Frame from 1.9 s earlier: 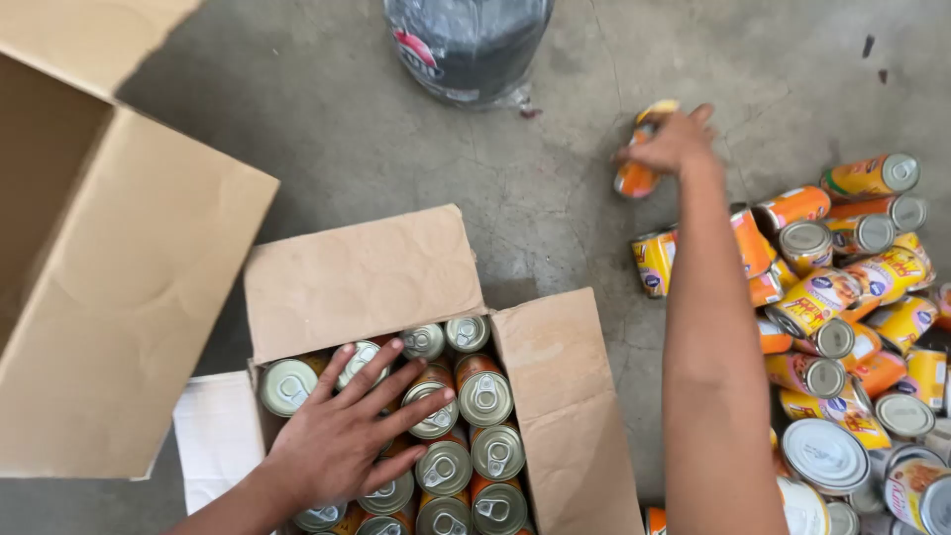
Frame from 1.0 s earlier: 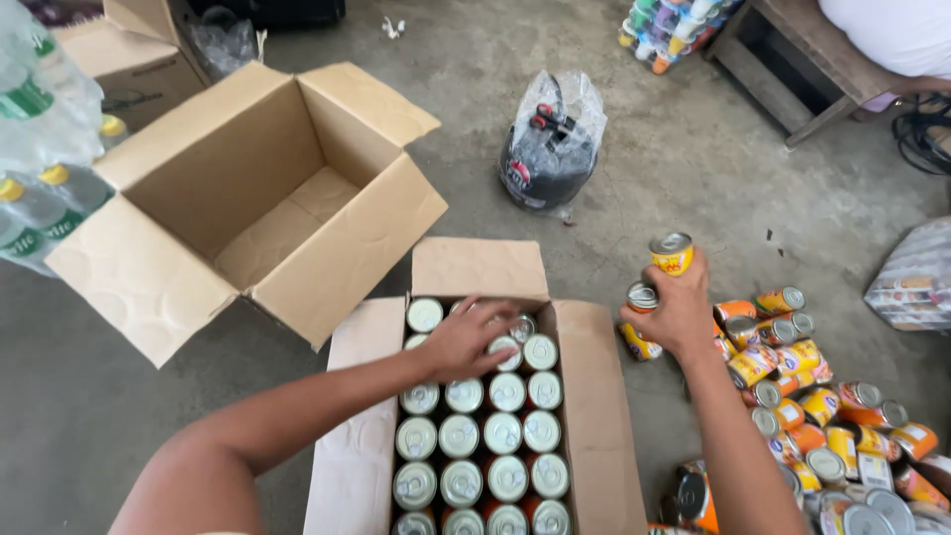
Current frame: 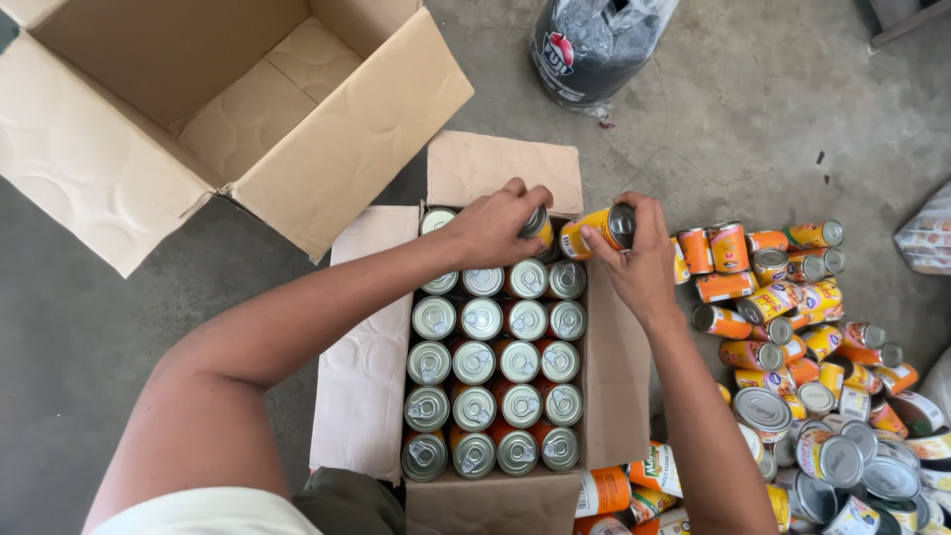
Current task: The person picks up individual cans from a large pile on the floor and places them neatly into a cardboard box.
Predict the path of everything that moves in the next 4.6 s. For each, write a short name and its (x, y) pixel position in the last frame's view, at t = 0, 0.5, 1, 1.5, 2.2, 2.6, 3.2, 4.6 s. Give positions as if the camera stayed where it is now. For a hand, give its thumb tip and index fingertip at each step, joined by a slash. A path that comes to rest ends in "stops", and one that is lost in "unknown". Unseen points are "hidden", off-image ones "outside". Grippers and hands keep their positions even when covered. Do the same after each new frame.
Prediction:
small yellow can: (597, 230) (574, 238) (567, 235) (567, 242) (583, 240) (579, 241) (580, 244) hidden
left hand: (539, 248)/(546, 204) (527, 243)/(544, 234) (532, 240)/(535, 238) (543, 240)/(554, 231) (539, 247)/(550, 239) (545, 247)/(559, 235) (553, 276)/(573, 223) (449, 248)/(417, 210)
right hand: (585, 230)/(621, 203) (564, 248)/(567, 215) (556, 253)/(576, 217) (564, 251)/(578, 228) (570, 252)/(589, 232) (565, 255)/(584, 231) (572, 264)/(581, 239) (571, 430)/(655, 373)

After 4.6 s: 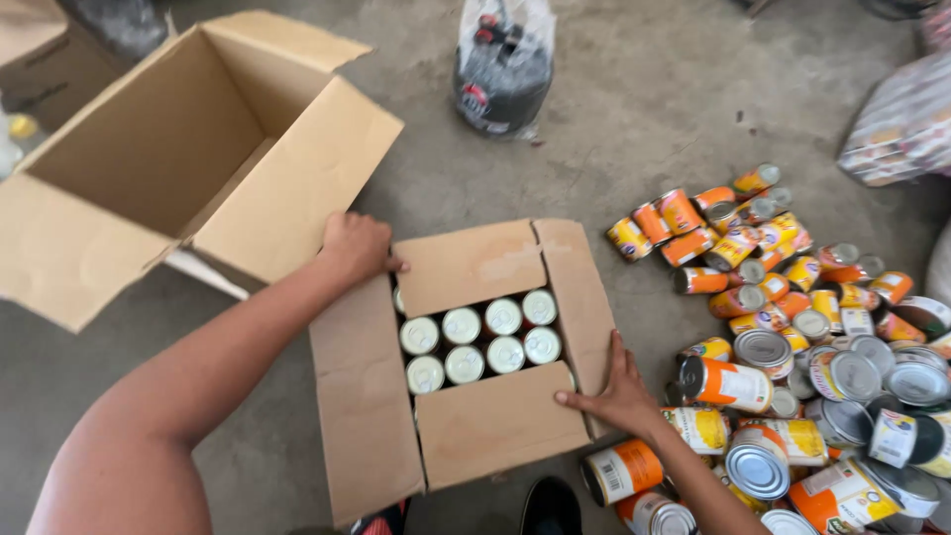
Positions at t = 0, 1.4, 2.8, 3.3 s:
cardboard box with purple print: (473, 354) (441, 363) (411, 140) (457, 146)
left hand: (408, 275)/(374, 253) (413, 389)/(392, 317) (395, 173)/(358, 160) (496, 251)/(493, 201)
right hand: (560, 401)/(623, 330) (475, 480)/(490, 399) (499, 207)/(481, 138) (498, 258)/(503, 197)

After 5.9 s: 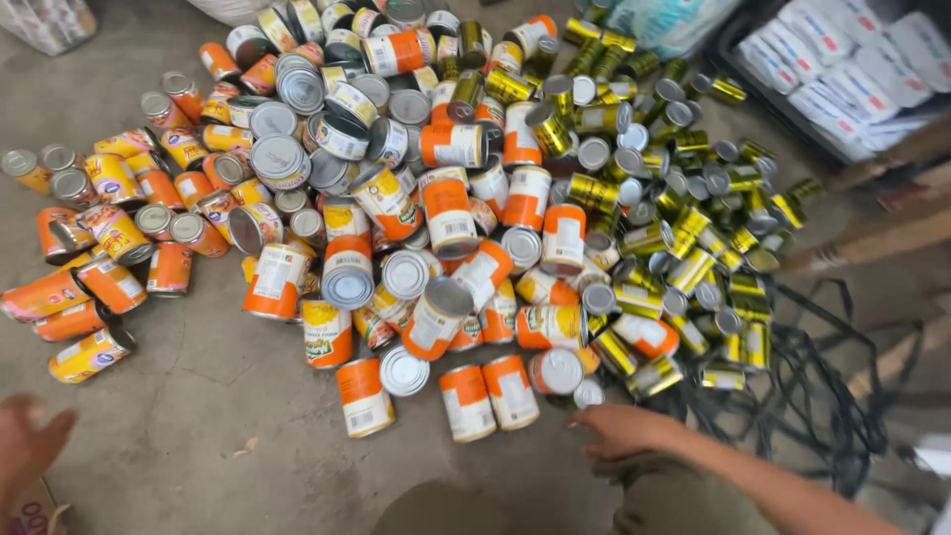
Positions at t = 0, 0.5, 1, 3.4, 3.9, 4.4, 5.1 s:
left hand: (74, 401)/(42, 391) (244, 266)/(224, 236) (457, 52)/(443, 49) unknown
right hand: (589, 454)/(569, 425) (654, 124)/(655, 114) (660, 133)/(665, 129) unknown

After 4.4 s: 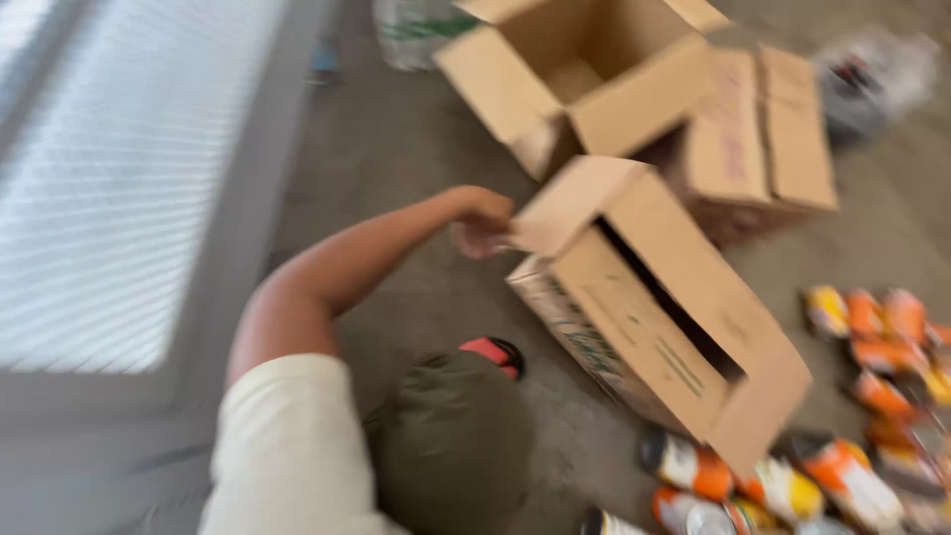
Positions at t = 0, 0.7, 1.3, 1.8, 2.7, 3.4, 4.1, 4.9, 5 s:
cardboard box with green print: (661, 312) (605, 349) (637, 335) (628, 366) (683, 300) (653, 307) (644, 349) (620, 346) (627, 350)
left hand: (520, 235)/(508, 250) (609, 299)/(680, 277) (641, 226)/(672, 220) (598, 303)/(599, 280) (594, 277)/(600, 274) (573, 279)/(573, 280) (767, 321)/(780, 321) (768, 312)/(763, 315) (768, 308)/(766, 308)
right hand: (873, 523)/(880, 495) (653, 370)/(684, 353) (722, 465)/(705, 408) (681, 430)/(691, 431) (717, 352)/(731, 353) (695, 360)/(699, 365) (684, 375)/(682, 388) (748, 415)/(721, 435) (823, 417)/(814, 423)

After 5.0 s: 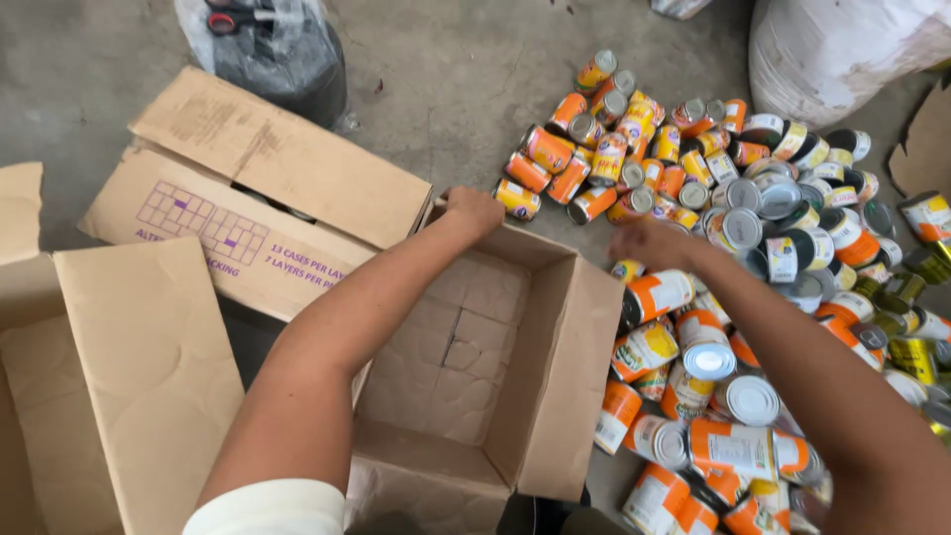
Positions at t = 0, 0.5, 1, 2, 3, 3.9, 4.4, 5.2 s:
cardboard box with green print: (464, 349) (445, 326) (445, 326) (445, 326) (445, 326) (445, 326) (458, 327) (459, 333)
small yellow can: hidden (597, 145) (597, 145) (655, 167) hidden (421, 232) stops
small yellow can: hidden hidden (546, 132) (643, 269) (530, 253) (467, 229) (457, 243) (457, 243)
left hand: (490, 217)/(487, 213) (352, 260)/(344, 230) (322, 272)/(337, 241) (551, 244)/(554, 185) (441, 236)/(435, 228) (460, 247)/(471, 229) (471, 235)/(480, 195) (478, 218)/(492, 190)
right hand: (612, 257)/(608, 256) (534, 165)/(553, 133) (526, 165)/(548, 142) (693, 199)/(615, 181) (535, 243)/(509, 252) (498, 228)/(464, 239) (487, 250)/(473, 248) (550, 208)/(562, 171)

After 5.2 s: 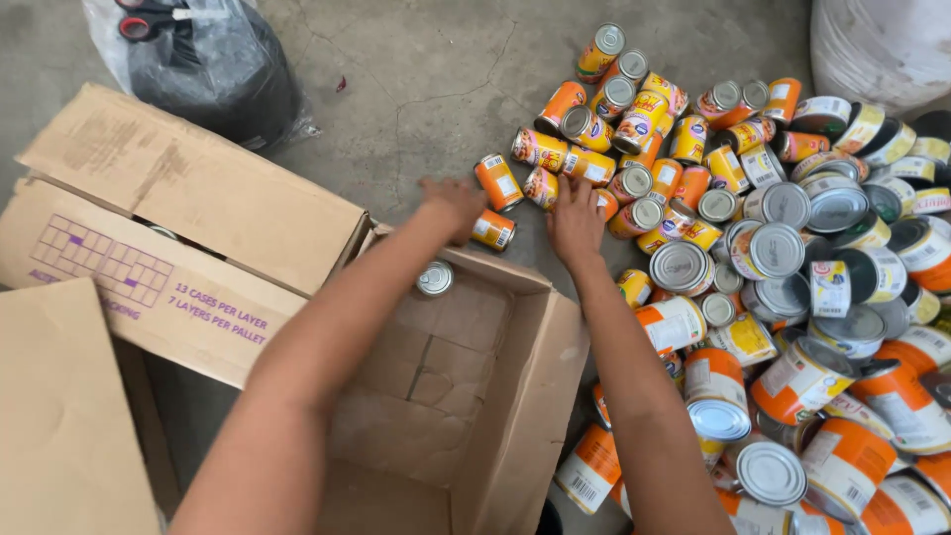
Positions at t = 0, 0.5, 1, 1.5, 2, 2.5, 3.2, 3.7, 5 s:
small yellow can: hidden hidden (474, 109) (451, 233) hidden hidden (463, 281) stops
small yellow can: (544, 187) (588, 145) (676, 138) (567, 257) (472, 314) (484, 301) (497, 295) stops
small orange can: (498, 181) (498, 181) (498, 181) (498, 181) (498, 181) (498, 181) (498, 181) (490, 141) hidden
small orange can: (602, 205) (602, 205) (602, 205) (602, 205) (602, 205) (602, 205) (602, 205) (573, 188) (427, 334)
left hand: (458, 235)/(477, 199) (462, 222)/(467, 212) (449, 173)/(464, 116) (419, 264)/(428, 255) (459, 291)/(456, 282) (462, 287)/(465, 272) (516, 241)/(498, 242) (507, 178)/(520, 171) (394, 309)/(394, 291)
right hand: (548, 218)/(564, 175) (595, 154)/(612, 144) (724, 155)/(695, 140) (581, 276)/(598, 225) (482, 329)/(482, 287) (493, 292)/(496, 282) (506, 263)/(522, 235) (575, 211)/(568, 178) (421, 355)/(419, 310)

